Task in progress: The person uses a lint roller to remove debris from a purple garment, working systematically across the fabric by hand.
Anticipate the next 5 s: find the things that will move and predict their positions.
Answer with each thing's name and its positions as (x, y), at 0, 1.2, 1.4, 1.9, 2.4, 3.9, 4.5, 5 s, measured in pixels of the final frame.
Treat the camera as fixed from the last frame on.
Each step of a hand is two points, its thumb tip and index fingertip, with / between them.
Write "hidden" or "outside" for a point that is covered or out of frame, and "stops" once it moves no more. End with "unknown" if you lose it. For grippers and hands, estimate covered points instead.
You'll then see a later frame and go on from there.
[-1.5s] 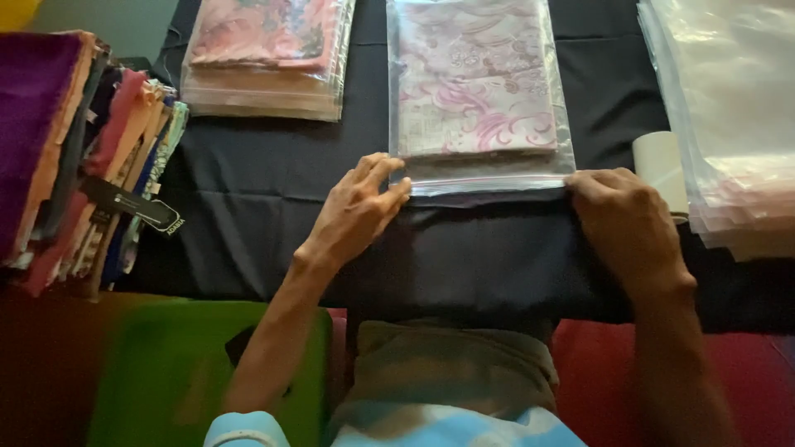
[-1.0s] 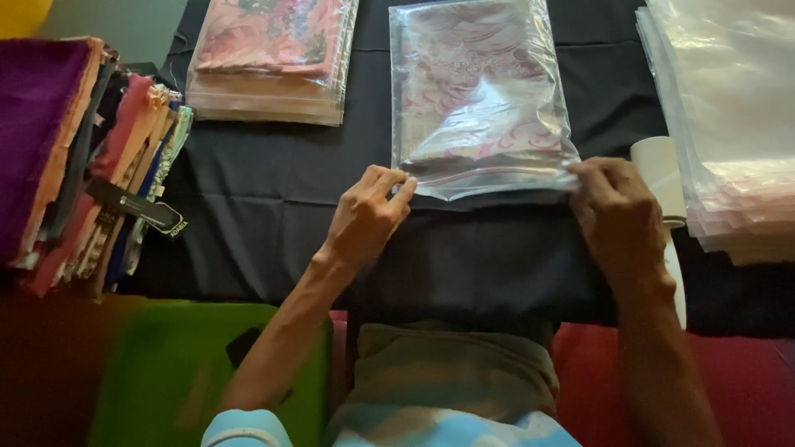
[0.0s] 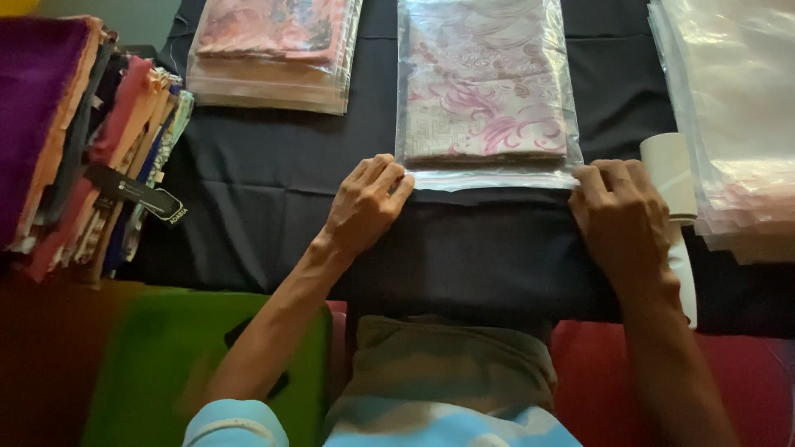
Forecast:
clear zip bag with pink swirl-patterned cloth: (487, 84) (476, 86) (479, 86) (478, 88) (473, 89) (470, 97) (470, 96) (471, 102)
left hand: (403, 176)/(407, 178) (414, 180)/(410, 192) (415, 179)/(413, 191) (418, 178)/(412, 191) (411, 176)/(418, 184) (430, 188)/(430, 192) (431, 192)/(429, 197) (437, 203)/(430, 177)
right hand: (578, 187)/(579, 174) (449, 189)/(451, 186) (437, 189)/(438, 188) (440, 186)/(442, 187) (444, 184)/(442, 179) (473, 193)/(475, 193) (500, 195)/(498, 197) (504, 205)/(512, 176)

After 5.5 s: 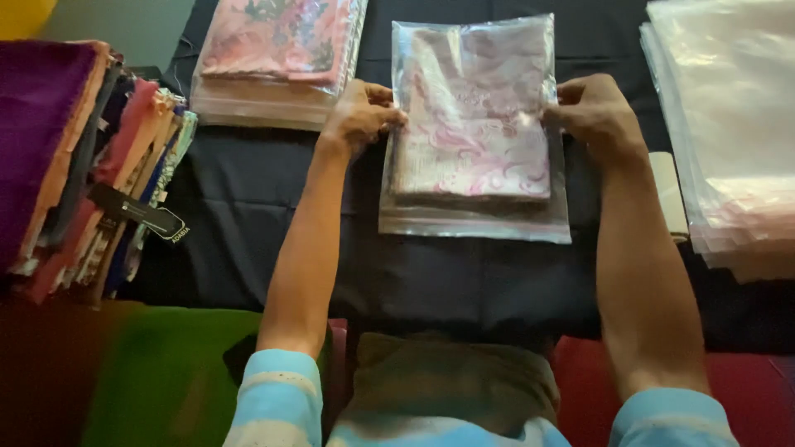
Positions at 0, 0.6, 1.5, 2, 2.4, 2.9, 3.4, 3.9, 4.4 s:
clear zip bag with pink swirl-patterned cloth: (475, 124) (486, 125) (488, 183) (487, 186) (488, 180) (485, 179) (486, 179) (475, 181) (471, 140)
left hand: (408, 119)/(395, 96) (400, 109)/(407, 107) (399, 153)/(399, 140) (449, 168)/(443, 133) (470, 159)/(458, 115) (468, 173)/(462, 126) (469, 175)/(462, 126) (403, 110)/(406, 77) (394, 107)/(376, 61)
right hand: (526, 116)/(534, 112) (559, 120)/(542, 99) (566, 119)/(553, 135) (555, 140)/(555, 127) (478, 152)/(475, 115) (477, 158)/(471, 124) (477, 161)/(473, 126) (498, 219)/(493, 214) (524, 37)/(520, 21)

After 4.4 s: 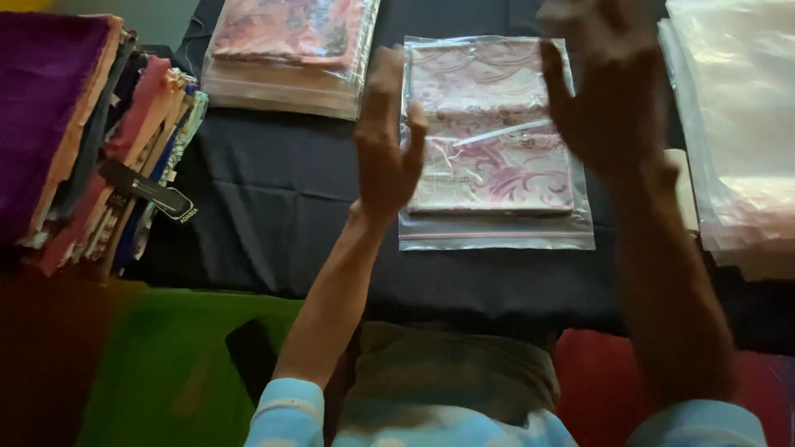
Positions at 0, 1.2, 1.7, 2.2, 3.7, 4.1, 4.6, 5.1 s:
clear zip bag with pink swirl-patterned cloth: (492, 140) (494, 135) (490, 131) (495, 143) (470, 179) (470, 186) (471, 181) (467, 188)
left hand: (414, 104)/(399, 56) (491, 170)/(463, 111) (473, 259)/(467, 230) (445, 233)/(453, 232) (464, 140)/(438, 84) (433, 121)/(423, 84) (399, 173)/(385, 187) (394, 172)/(391, 161)
right hand: (553, 37)/(550, 20) (522, 164)/(571, 110) (547, 244)/(539, 236) (492, 237)/(489, 236) (488, 111)/(501, 72) (515, 112)/(544, 71) (543, 178)/(552, 161) (548, 167)/(546, 155)

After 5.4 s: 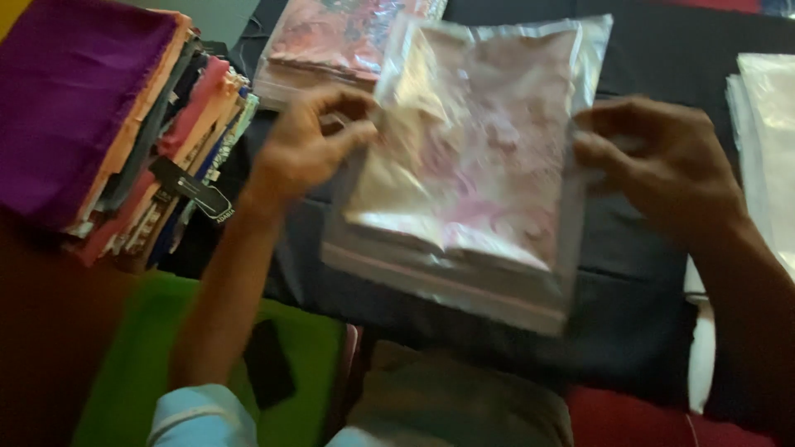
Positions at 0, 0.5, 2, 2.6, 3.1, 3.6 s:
clear zip bag with pink swirl-patterned cloth: (470, 164) (356, 36) (326, 67) stops
purple cloth: (72, 106) (72, 106) (72, 106) (72, 106) (20, 133) (0, 162)
left hand: (374, 134)/(377, 108) (302, 31)/(290, 12) (332, 108)/(303, 56) (173, 151)/(126, 115) (84, 142)/(91, 172) (13, 139)/(25, 156)
right hand: (573, 143)/(575, 128) (432, 47)/(439, 38) (360, 79)/(367, 80) (235, 113)/(233, 110) (150, 126)/(131, 108) (142, 141)/(86, 95)

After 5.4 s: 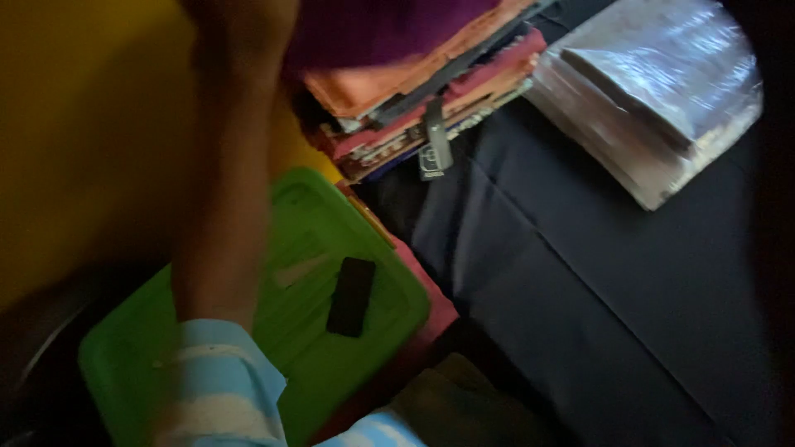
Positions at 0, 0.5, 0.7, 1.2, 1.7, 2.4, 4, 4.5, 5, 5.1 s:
purple cloth: hidden outside outside (718, 362) (753, 379) (783, 429) hidden hidden outside outside

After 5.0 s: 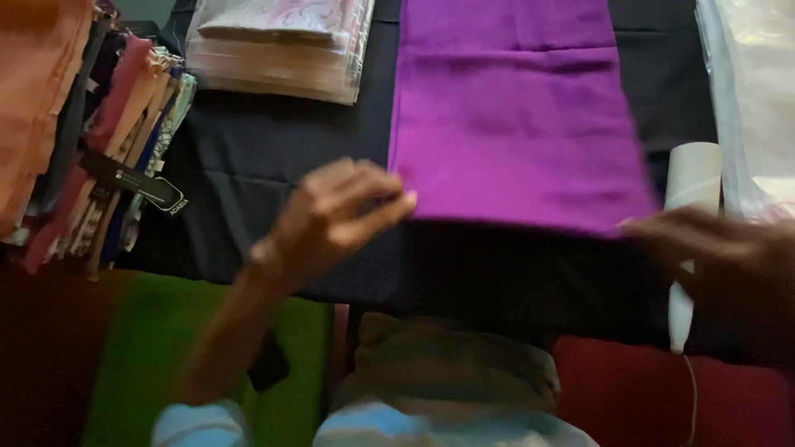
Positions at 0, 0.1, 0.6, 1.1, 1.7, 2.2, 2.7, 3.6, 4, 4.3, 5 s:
white lint roller: (693, 185) (693, 185) (693, 185) (682, 177) (457, 179) (432, 114) outside (488, 152) (485, 167) (522, 55) (501, 199)
left hand: (402, 198)/(413, 195) (394, 218)/(403, 221) (394, 255)/(392, 239) (455, 286)/(444, 249) (456, 292)/(427, 233) (458, 283)/(428, 229) (459, 284)/(430, 230) (424, 138)/(419, 86) (437, 228)/(420, 144) (437, 228)/(420, 144) (463, 228)/(431, 130)
right hand: (640, 265)/(610, 239) (623, 268)/(593, 240) (598, 270)/(578, 254) (657, 259)/(677, 249) (522, 203)/(512, 185) (493, 121)/(485, 120) (529, 6)/(520, 4) (546, 177)/(542, 161) (546, 182)/(540, 172) (570, 83)/(566, 69) (560, 219)/(555, 206)

